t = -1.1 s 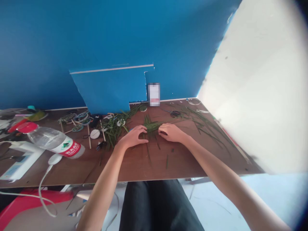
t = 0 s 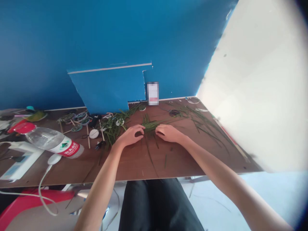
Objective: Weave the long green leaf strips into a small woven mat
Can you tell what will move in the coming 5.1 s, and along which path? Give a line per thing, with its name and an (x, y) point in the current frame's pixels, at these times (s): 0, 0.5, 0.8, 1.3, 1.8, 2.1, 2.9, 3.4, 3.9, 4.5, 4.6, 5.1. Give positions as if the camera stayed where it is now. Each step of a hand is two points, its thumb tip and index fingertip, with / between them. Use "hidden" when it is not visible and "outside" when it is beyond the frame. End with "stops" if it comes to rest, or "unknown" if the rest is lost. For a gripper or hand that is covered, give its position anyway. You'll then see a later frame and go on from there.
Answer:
left hand: (143, 136)/(143, 135) (144, 136)/(143, 138) (144, 136)/(143, 138) (140, 138)/(139, 139) (140, 136)/(141, 135) (142, 135)/(143, 134) (140, 133)/(141, 135) (137, 134)/(137, 136) (141, 136)/(141, 135) stops
right hand: (157, 133)/(157, 135) (157, 133)/(157, 135) (157, 133)/(157, 134) (157, 134)/(156, 134) (158, 132)/(159, 132) (158, 131)/(157, 131) (152, 137)/(146, 131) (153, 135)/(147, 130) (158, 131)/(155, 131) (156, 128)/(156, 129) (156, 128)/(156, 129) (158, 131)/(157, 131)

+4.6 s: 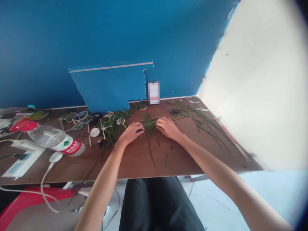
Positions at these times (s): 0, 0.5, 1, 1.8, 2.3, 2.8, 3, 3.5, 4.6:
left hand: (144, 131)/(144, 131) (143, 133)/(144, 133) (143, 135)/(143, 134) (142, 132)/(144, 133) (148, 132)/(149, 131) (147, 133)/(150, 131) (146, 132)/(150, 131) (146, 131)/(150, 131) (150, 131)/(152, 131)

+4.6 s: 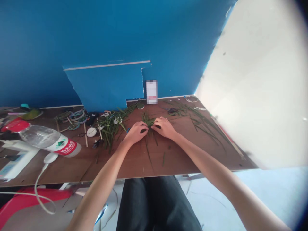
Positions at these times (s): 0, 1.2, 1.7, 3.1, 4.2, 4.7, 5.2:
left hand: (147, 131)/(149, 131) (148, 130)/(148, 130) (149, 129)/(150, 128) (149, 129)/(151, 128) (145, 131)/(150, 130) (150, 132)/(154, 131) (152, 133)/(156, 132)
right hand: (152, 127)/(154, 128) (156, 126)/(155, 126) (155, 126)/(155, 126) (157, 126)/(153, 126) (159, 128)/(154, 132) stops

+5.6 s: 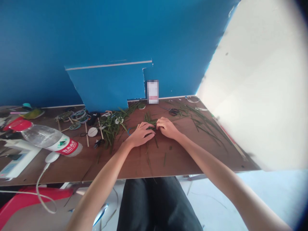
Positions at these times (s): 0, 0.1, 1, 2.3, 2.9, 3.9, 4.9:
long green leaf strip: hidden hidden (196, 113) (162, 119) (155, 118) (156, 122) (157, 127)
left hand: (154, 135)/(156, 135) (154, 136)/(156, 136) (157, 141)/(160, 140) (148, 125)/(148, 116) (142, 122)/(143, 125) (151, 130)/(153, 128) (153, 132)/(153, 134)
right hand: (161, 127)/(157, 131) (161, 127)/(157, 131) (199, 112)/(196, 112) (167, 119)/(164, 120) (166, 119)/(162, 115) (161, 123)/(161, 125) (161, 129)/(168, 130)

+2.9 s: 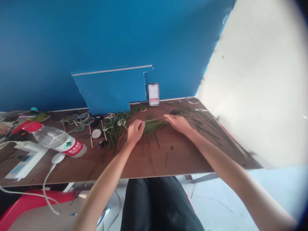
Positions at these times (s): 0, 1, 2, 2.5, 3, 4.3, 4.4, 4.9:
long green leaf strip: (156, 119) (158, 123) (159, 127) stops
left hand: (144, 123)/(145, 126) (153, 130)/(155, 128) (155, 132)/(155, 134) (157, 136)/(154, 133) (159, 142)/(156, 132) (158, 138)/(156, 132) (158, 138)/(156, 132) (154, 134)/(154, 134)
right hand: (167, 120)/(164, 116) (162, 123)/(162, 125) (162, 129)/(169, 131) (162, 131)/(161, 131) (161, 134)/(160, 132) stops

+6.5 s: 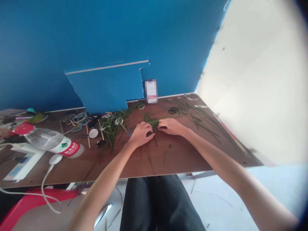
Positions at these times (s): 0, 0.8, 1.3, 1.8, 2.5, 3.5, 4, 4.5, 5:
left hand: (154, 134)/(152, 134) (157, 140)/(155, 133) (154, 135)/(154, 133) (155, 136)/(155, 137) (155, 136)/(155, 136) (151, 125)/(151, 128) (152, 126)/(152, 129) (148, 133)/(149, 131) (152, 137)/(150, 131)

